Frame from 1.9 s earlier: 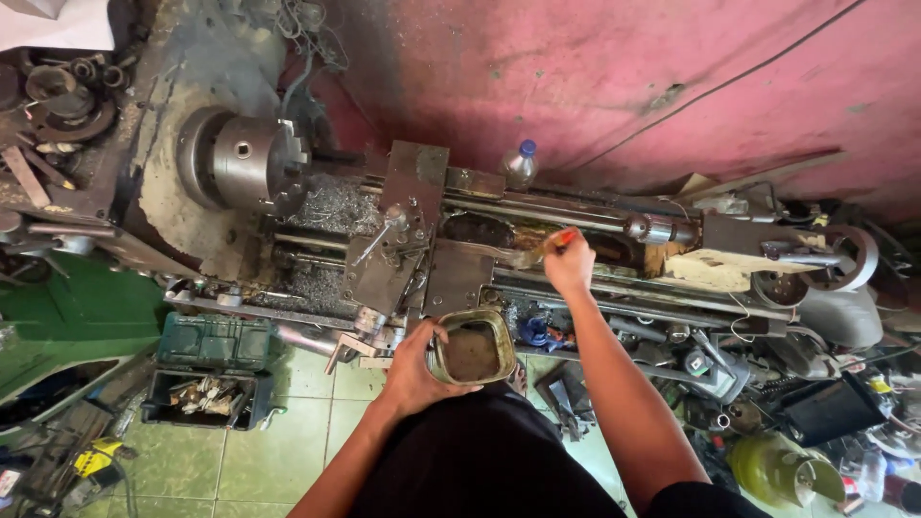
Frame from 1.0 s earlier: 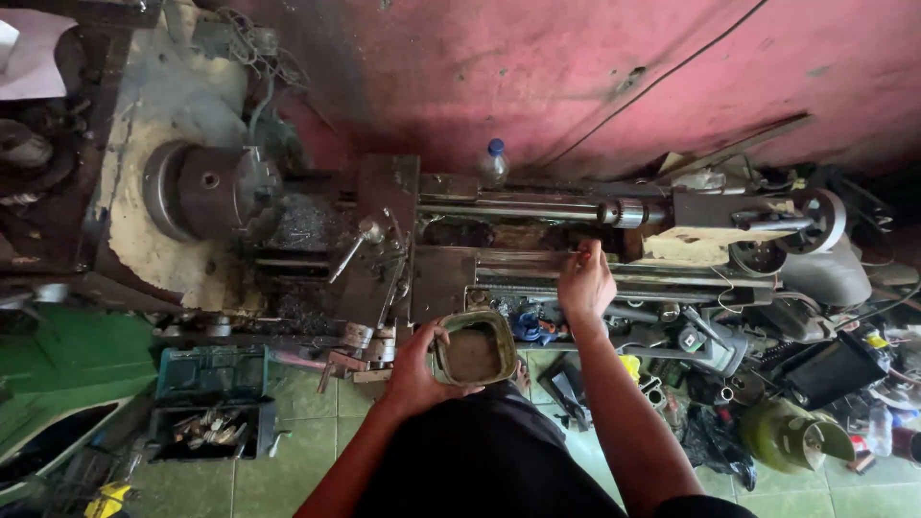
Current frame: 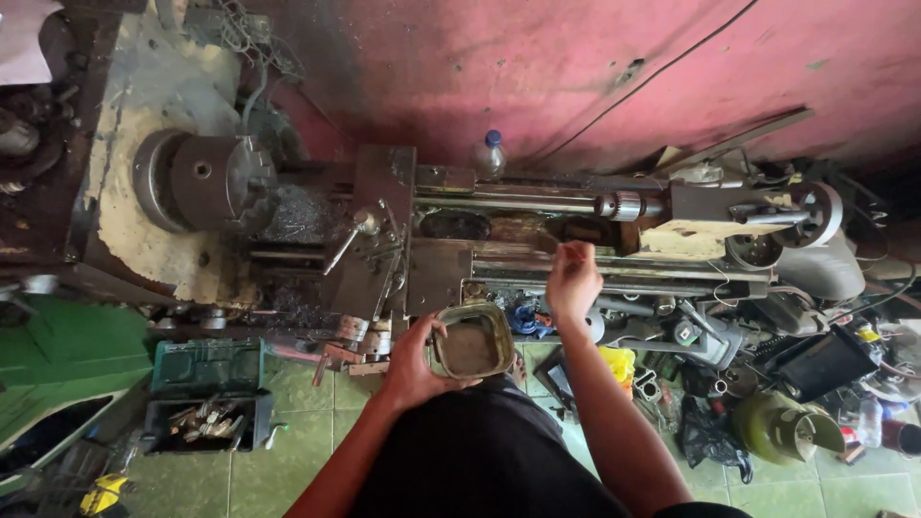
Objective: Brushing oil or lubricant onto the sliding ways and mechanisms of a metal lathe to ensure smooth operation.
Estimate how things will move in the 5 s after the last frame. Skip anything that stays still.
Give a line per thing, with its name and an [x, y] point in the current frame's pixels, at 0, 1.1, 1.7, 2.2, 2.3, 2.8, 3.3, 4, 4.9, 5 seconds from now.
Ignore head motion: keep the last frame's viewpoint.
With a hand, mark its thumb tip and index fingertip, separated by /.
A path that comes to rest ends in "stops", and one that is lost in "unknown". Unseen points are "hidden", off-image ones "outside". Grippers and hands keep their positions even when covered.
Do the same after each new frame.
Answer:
square plastic oil container: [471, 342] [476, 346] [476, 346] [471, 334] [471, 319] [481, 297] [464, 305] [452, 313] [458, 326] [460, 327]
paintbrush with red-tipped handle: [564, 255] [536, 265] [528, 259] [574, 257] [582, 250] [515, 304] [549, 277] [570, 256] [545, 246] [512, 245]
left hand: [469, 383]/[441, 340] [477, 386]/[445, 341] [477, 384]/[446, 340] [472, 376]/[444, 334] [476, 356]/[442, 318] [485, 337]/[456, 303] [469, 343]/[439, 310] [457, 350]/[424, 318] [460, 362]/[427, 329] [461, 364]/[430, 328]
right hand: [563, 249]/[566, 247] [537, 261]/[537, 259] [526, 260]/[528, 258] [578, 254]/[581, 253] [586, 250]/[593, 249] [502, 305]/[502, 305] [570, 272]/[571, 274] [569, 257]/[572, 256] [541, 245]/[542, 243] [518, 242]/[523, 241]

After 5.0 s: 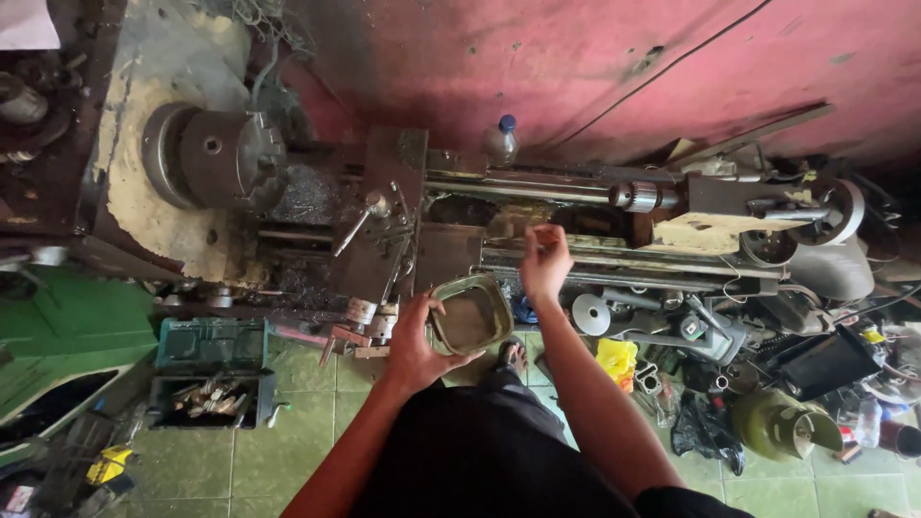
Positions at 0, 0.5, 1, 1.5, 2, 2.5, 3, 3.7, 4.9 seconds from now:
paintbrush with red-tipped handle: [524, 235] [564, 242] [531, 245] [507, 229] [558, 233] [530, 244] [624, 253] [621, 263] [613, 256]
right hand: [530, 231]/[535, 230] [560, 244]/[563, 244] [530, 240]/[536, 238] [510, 226]/[518, 227] [548, 233]/[556, 233] [533, 242]/[538, 238] [623, 248]/[630, 246] [624, 262]/[642, 268] [610, 252]/[622, 264]

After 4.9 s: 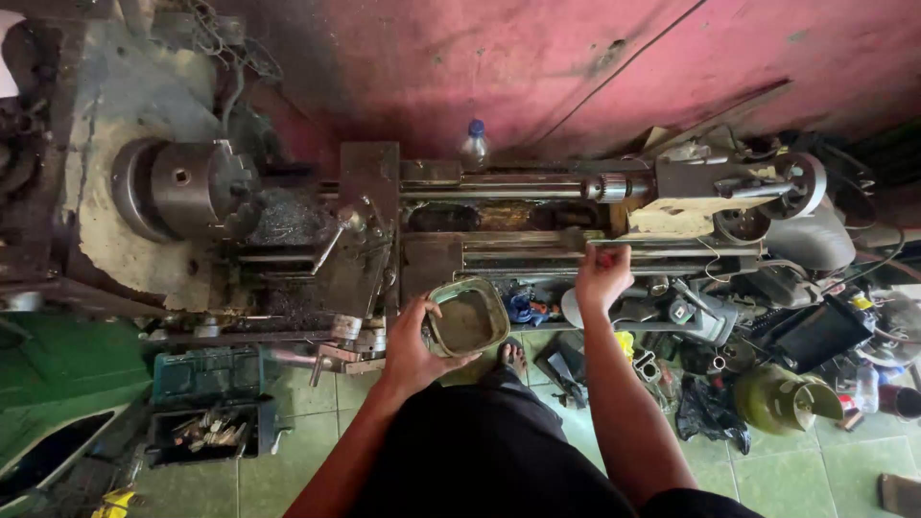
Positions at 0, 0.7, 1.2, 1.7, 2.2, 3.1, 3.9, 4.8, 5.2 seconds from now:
square plastic oil container: [465, 317] [468, 317] [464, 317] [459, 317] [449, 320] [460, 338] [450, 356] stops
paintbrush with red-tipped handle: [593, 249] [522, 266] [577, 255] [534, 259] [510, 258] [484, 252] [456, 261] [445, 238] [445, 239]
left hand: [469, 354]/[437, 318] [471, 354]/[439, 320] [470, 355]/[436, 321] [459, 354]/[429, 323] [450, 358]/[419, 326] [458, 378]/[430, 335] [456, 395]/[423, 354] stops
right hand: [589, 245]/[602, 256] [518, 271]/[534, 271] [566, 258]/[580, 262] [526, 258]/[535, 269] [499, 250]/[514, 258] [471, 248]/[491, 251] [446, 260]/[465, 254] [439, 230]/[454, 231] [435, 232]/[449, 232]

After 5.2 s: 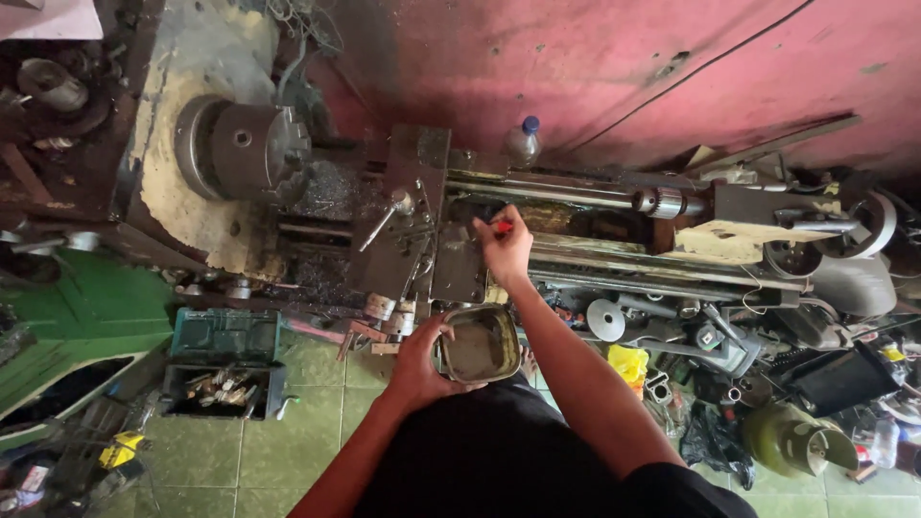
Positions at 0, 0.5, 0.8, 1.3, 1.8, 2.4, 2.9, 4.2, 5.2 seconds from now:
square plastic oil container: [479, 344] [474, 342] [443, 333] [384, 314] [382, 313] [391, 304] [421, 298] [415, 301] [394, 302]
paintbrush with red-tipped handle: [486, 230] [482, 240] [491, 246] [474, 239] [475, 262] [469, 290] [502, 285] [495, 268] [499, 261]
left hand: [476, 385]/[450, 340] [475, 383]/[445, 340] [449, 380]/[410, 341] [409, 355]/[350, 329] [409, 353]/[348, 330] [416, 347]/[357, 321] [434, 339]/[389, 309] [432, 342]/[382, 313] [418, 339]/[362, 319]
right hand: [477, 223]/[491, 224] [477, 234]/[493, 235] [481, 240]/[499, 240] [464, 240]/[479, 240] [478, 266]/[490, 261] [468, 302]/[470, 296] [503, 285]/[498, 281] [492, 280]/[487, 273] [502, 265]/[497, 266]

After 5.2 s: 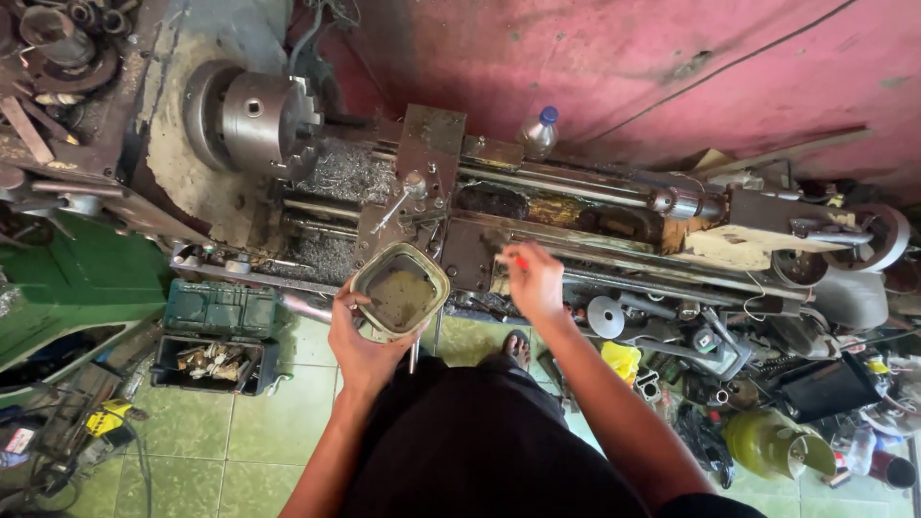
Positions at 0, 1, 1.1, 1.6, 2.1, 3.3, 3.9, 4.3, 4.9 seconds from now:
square plastic oil container: [399, 289] [376, 285] [378, 287] [396, 266] stops
paintbrush with red-tipped handle: [505, 253] [454, 307] [458, 295] [468, 304] [473, 289] [463, 253] [523, 257] [480, 286] [544, 229]
left hand: [421, 328]/[366, 305] [407, 317]/[343, 309] [409, 317]/[345, 311] [416, 301]/[362, 283] [418, 296]/[365, 279] [418, 303]/[363, 282] [422, 300]/[365, 282] [422, 299]/[366, 280] [421, 300]/[361, 286]
right hand: [508, 257]/[503, 258] [463, 305]/[460, 307] [470, 295]/[463, 296] [479, 303]/[474, 308] [477, 290]/[471, 285] [453, 270]/[452, 264] [516, 257]/[520, 250] [476, 288]/[471, 284] [544, 221]/[542, 226]

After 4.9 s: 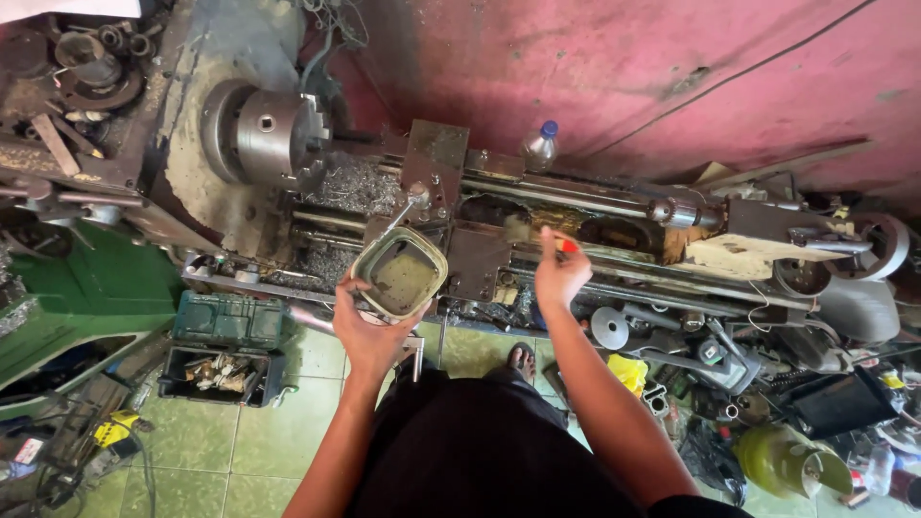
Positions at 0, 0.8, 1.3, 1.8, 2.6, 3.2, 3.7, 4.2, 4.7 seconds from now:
square plastic oil container: [399, 273] [411, 270] [406, 272] [408, 273] [406, 272] [411, 271] [414, 269] stops
paintbrush with red-tipped handle: [544, 239] [492, 281] [514, 270] [515, 254] [489, 280] [519, 273] [523, 279] [535, 303] [540, 282]
left hand: [423, 307]/[365, 292] [431, 306]/[378, 288] [427, 306]/[372, 289] [429, 305]/[373, 291] [427, 305]/[372, 289] [434, 306]/[380, 288] [437, 303]/[379, 286] [440, 304]/[383, 288] [442, 306]/[387, 287]
right hand: [543, 231]/[542, 236] [487, 276]/[490, 279] [506, 264]/[509, 264] [501, 246]/[504, 246] [486, 274]/[492, 274] [514, 272]/[519, 272] [526, 284]/[526, 278] [545, 307]/[542, 301] [548, 282]/[543, 278]

